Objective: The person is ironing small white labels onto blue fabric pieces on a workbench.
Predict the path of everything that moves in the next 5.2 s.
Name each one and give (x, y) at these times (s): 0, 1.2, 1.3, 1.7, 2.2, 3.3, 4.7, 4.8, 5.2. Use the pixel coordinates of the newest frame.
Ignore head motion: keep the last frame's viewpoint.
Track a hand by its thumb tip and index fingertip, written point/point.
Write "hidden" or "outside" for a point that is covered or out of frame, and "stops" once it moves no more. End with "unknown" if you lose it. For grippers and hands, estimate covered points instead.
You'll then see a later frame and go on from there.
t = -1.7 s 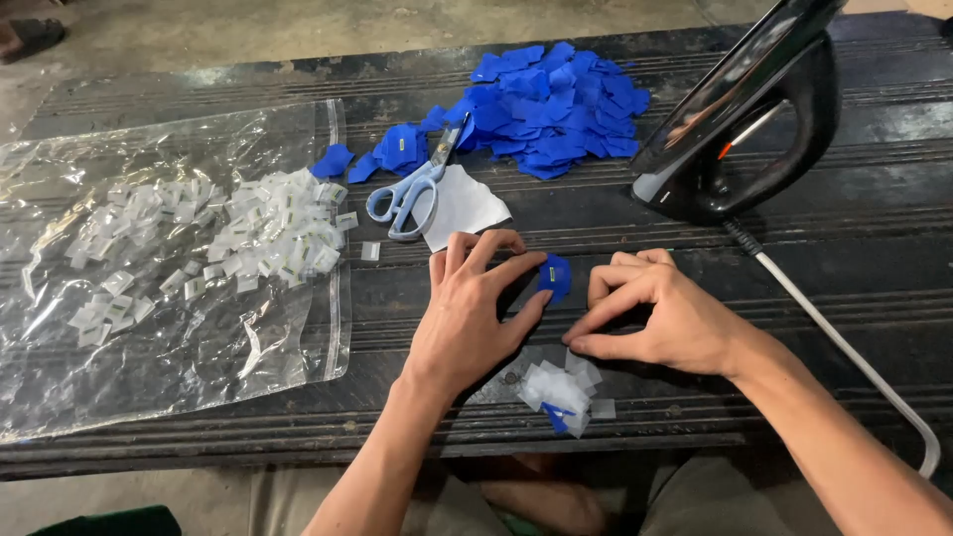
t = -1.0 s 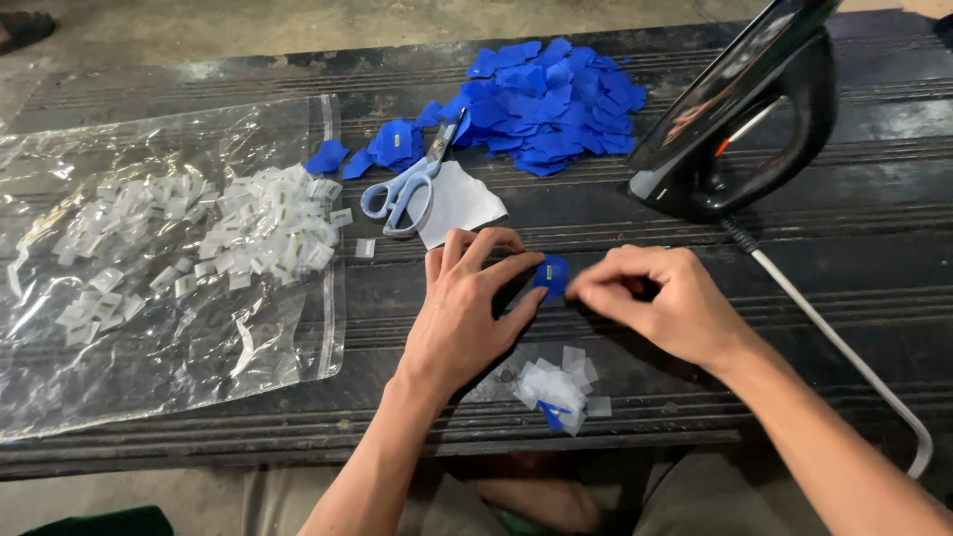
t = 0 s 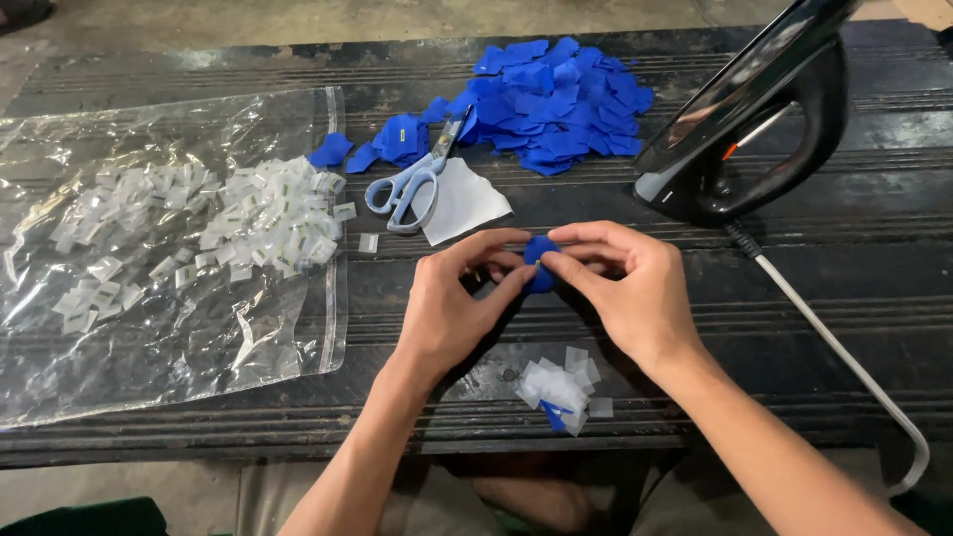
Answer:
blue fabric piece with printed mark: (539, 262) (363, 142) stops
blue fabric piece: (546, 167) (546, 167) (546, 167) (546, 167) (546, 167) (540, 159) (551, 277) stops
left hand: (532, 276)/(534, 235) (374, 133)/(374, 131) (400, 133)/(407, 127) (516, 233)/(529, 223) (500, 233)/(511, 223) (500, 234)/(511, 224) (464, 227)/(490, 215) (468, 229)/(490, 216) (409, 227)/(420, 210)
right hand: (539, 258)/(543, 237) (561, 248)/(542, 241) (559, 249)/(541, 243) (548, 245)/(539, 204) (536, 211)/(538, 161) (535, 219)/(546, 169) (562, 275)/(551, 263) stops

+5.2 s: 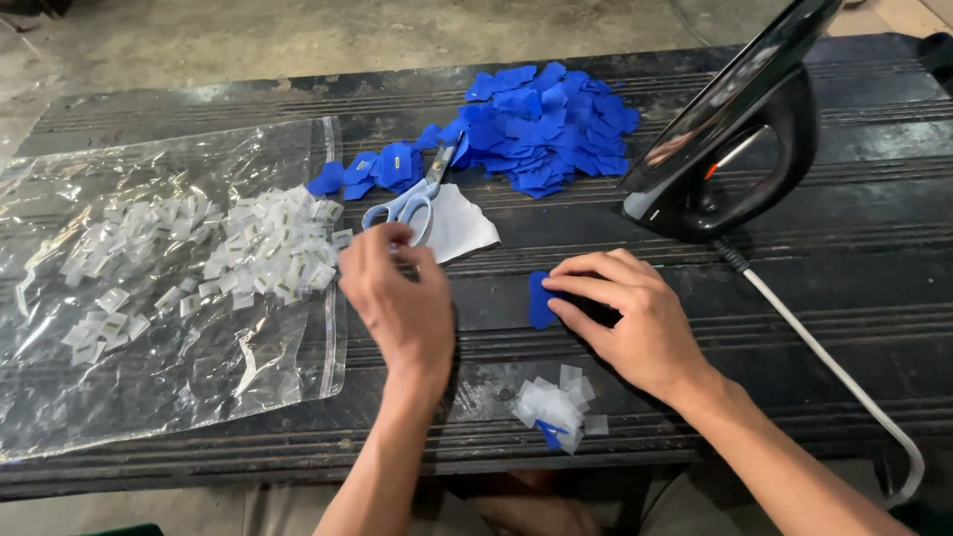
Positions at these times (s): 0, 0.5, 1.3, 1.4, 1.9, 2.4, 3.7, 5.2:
small translucent white label: (363, 270) (361, 274) (330, 302) (343, 299) (542, 281) (549, 284) (557, 282) (550, 286)
left hand: (405, 253)/(414, 236) (367, 271)/(361, 257) (340, 300)/(308, 283) (350, 287)/(327, 275) (533, 276)/(499, 238) (529, 275)/(507, 251) (551, 287)/(534, 262) (545, 316)/(534, 283)
right hand: (552, 299)/(548, 288) (556, 287)/(549, 277) (567, 283)/(551, 272) (562, 279)/(552, 271) (558, 278)/(553, 259) (559, 296)/(554, 278) (552, 296)/(553, 275) (555, 296)/(551, 282)

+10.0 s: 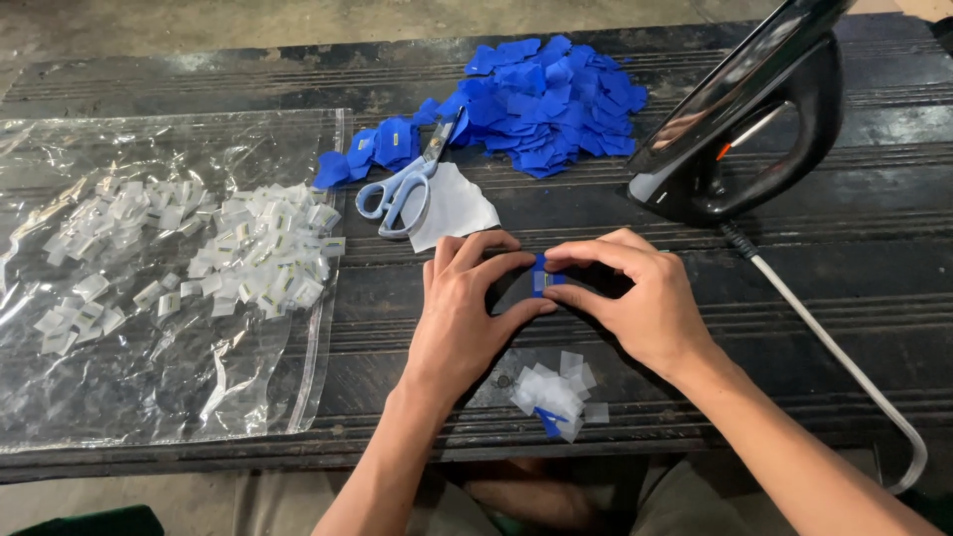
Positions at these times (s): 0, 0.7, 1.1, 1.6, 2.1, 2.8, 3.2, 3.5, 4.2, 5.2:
blue fabric piece: (546, 278) (544, 282) (555, 297) stops
white pressing cloth: (453, 205) (453, 205) (453, 200) (535, 247) (548, 267) (551, 279) stops
black electric iron: (748, 124) (748, 124) (748, 124) (748, 124) (748, 124) (748, 124) (748, 124) (748, 124) (735, 166) (710, 253)
left hand: (552, 305)/(532, 263) (535, 272)/(518, 258) (492, 251)/(477, 234) (560, 301)/(565, 288) (534, 282)/(533, 290) (554, 315)/(530, 261) (556, 315)/(529, 260) stops
right hand: (545, 291)/(546, 254) (551, 294)/(555, 247) (558, 273)/(568, 241) (587, 239)/(578, 226) (584, 279)/(584, 246) (598, 267)/(591, 251) (686, 218)/(729, 225) (755, 152)/(814, 163) (742, 78)/(790, 153) (628, 221)/(720, 228)

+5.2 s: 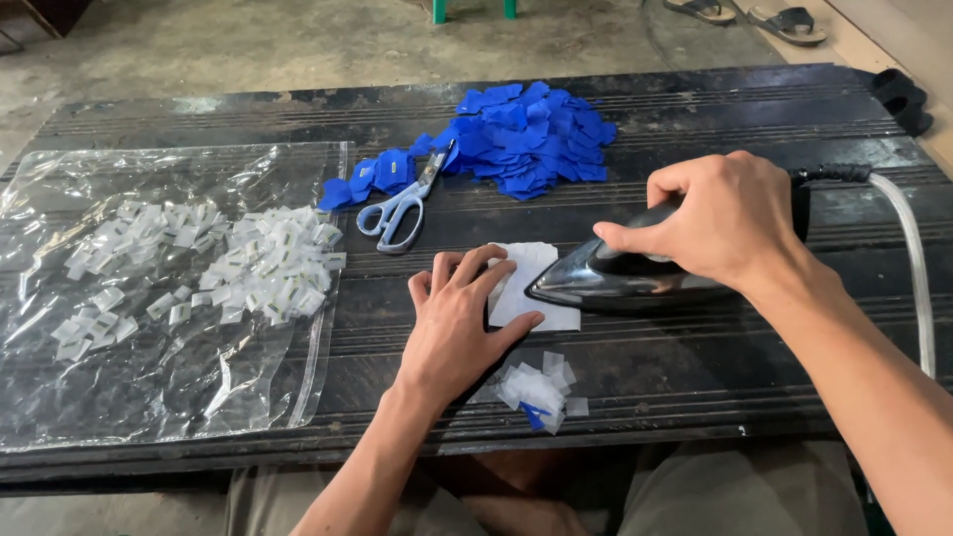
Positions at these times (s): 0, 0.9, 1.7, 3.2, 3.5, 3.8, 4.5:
white pressing cloth: (533, 287) (533, 287) (533, 286) (532, 273) (527, 262) stops
black electric iron: (670, 256) (671, 253) (671, 170) (685, 157) stops
left hand: (541, 317)/(516, 271) (540, 318)/(515, 270) (543, 315)/(513, 271) (531, 300)/(526, 299) (526, 289)/(522, 291) (526, 290)/(525, 294) (523, 283)/(528, 274)
right hand: (597, 229)/(676, 232) (600, 219)/(680, 228) (711, 91)/(724, 159) (603, 264)/(613, 263) (585, 280)/(589, 275) (569, 281)/(573, 298) (568, 284)/(572, 299)

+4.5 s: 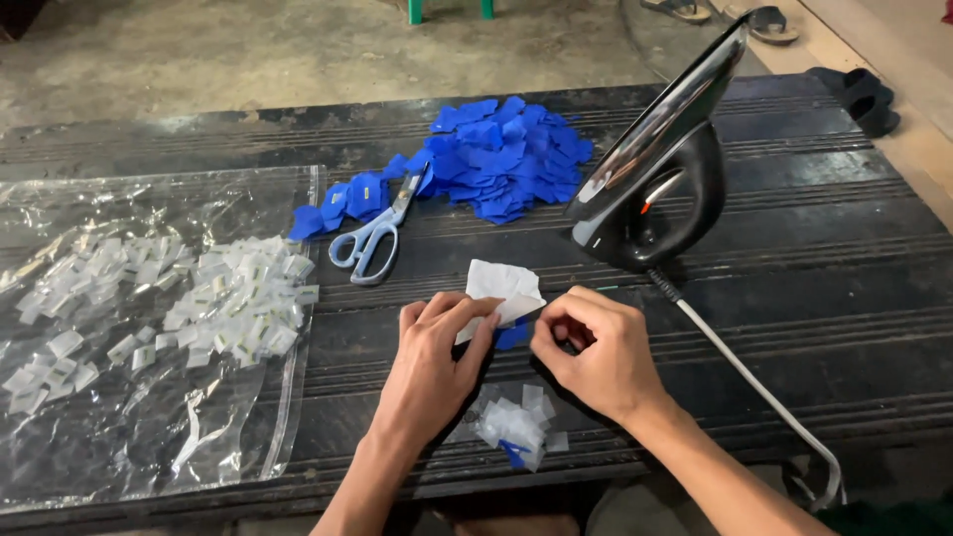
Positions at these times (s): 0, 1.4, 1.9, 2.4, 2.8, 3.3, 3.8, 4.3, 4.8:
blue fabric piece: (514, 333) (508, 323) (508, 323) (504, 324) stops
white pressing cloth: (500, 293) (442, 268) (417, 264) stops
left hand: (495, 324)/(502, 312) (467, 305)/(442, 283) (483, 317)/(464, 275) (499, 340)/(492, 303) (502, 344)/(490, 306) (503, 344)/(491, 306) (502, 342)/(491, 308) (499, 342)/(496, 308) (498, 343)/(493, 288)
right hand: (542, 322)/(545, 339) (527, 327)/(527, 326) (523, 324)/(523, 318) (509, 329)/(504, 312) stops

